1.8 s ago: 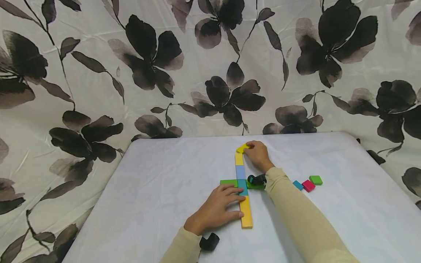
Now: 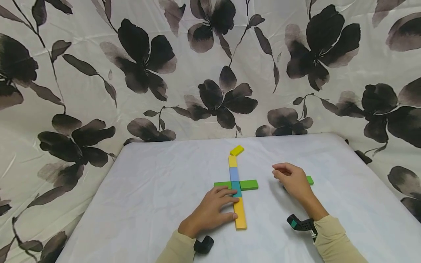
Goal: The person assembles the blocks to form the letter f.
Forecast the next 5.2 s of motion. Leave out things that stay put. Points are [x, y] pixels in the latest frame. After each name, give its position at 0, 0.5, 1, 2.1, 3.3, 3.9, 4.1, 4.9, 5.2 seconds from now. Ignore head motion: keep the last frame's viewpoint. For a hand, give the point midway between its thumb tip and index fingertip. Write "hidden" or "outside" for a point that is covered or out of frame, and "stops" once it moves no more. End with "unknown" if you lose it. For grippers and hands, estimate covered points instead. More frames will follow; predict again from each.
right hand: [266, 168] [281, 172] [292, 173] [303, 176] stops

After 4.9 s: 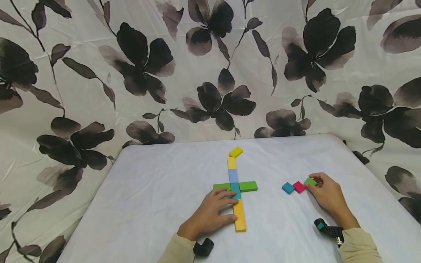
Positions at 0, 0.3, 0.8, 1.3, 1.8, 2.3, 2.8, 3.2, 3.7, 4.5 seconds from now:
small green square block: [310, 183] [311, 181] [312, 178] [312, 175] [306, 175] [298, 168] [290, 165] [285, 163] [277, 161] [262, 156]
right hand: [301, 179] [300, 179] [302, 172] [303, 171] [300, 169] [294, 163] [286, 158] [280, 157] [272, 154] [255, 154]

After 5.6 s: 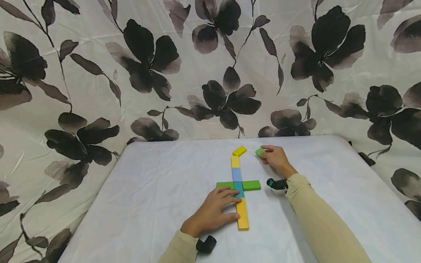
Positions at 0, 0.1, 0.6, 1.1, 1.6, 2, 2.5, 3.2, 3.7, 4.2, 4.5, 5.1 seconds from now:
small green square block: [261, 152] [259, 152] [257, 150] [256, 149] [255, 149] [253, 149] stops
right hand: [254, 149] [254, 149] [252, 148] [251, 147] [250, 147] stops

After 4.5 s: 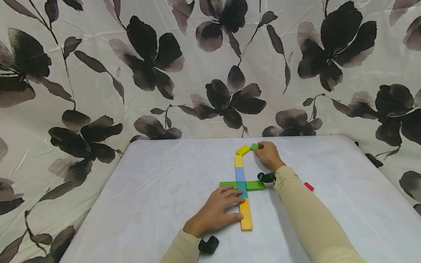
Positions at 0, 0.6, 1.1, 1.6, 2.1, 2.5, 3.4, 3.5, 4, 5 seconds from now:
right hand: [251, 146] [251, 147] [251, 147] [253, 147] [268, 151] [279, 159] [303, 175] [302, 178] [301, 185] [298, 186]

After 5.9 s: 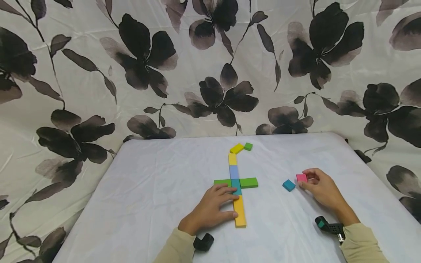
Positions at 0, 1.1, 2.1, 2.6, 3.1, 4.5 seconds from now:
small red square block: [301, 178] [295, 169] [282, 161] [276, 159] [274, 158] [260, 150]
right hand: [293, 176] [287, 165] [274, 158] [269, 156] [267, 156] [254, 148]

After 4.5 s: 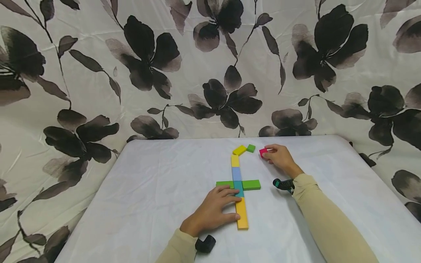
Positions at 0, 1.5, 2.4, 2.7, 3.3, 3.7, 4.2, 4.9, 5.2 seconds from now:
small blue square block: [292, 188] [292, 188] [292, 188] [292, 188] [291, 187] [292, 186] [291, 185] [289, 176] [288, 172]
right hand: [257, 150] [253, 149] [280, 165] [284, 171] [283, 184] [285, 183] [283, 183] [280, 172] [279, 169]

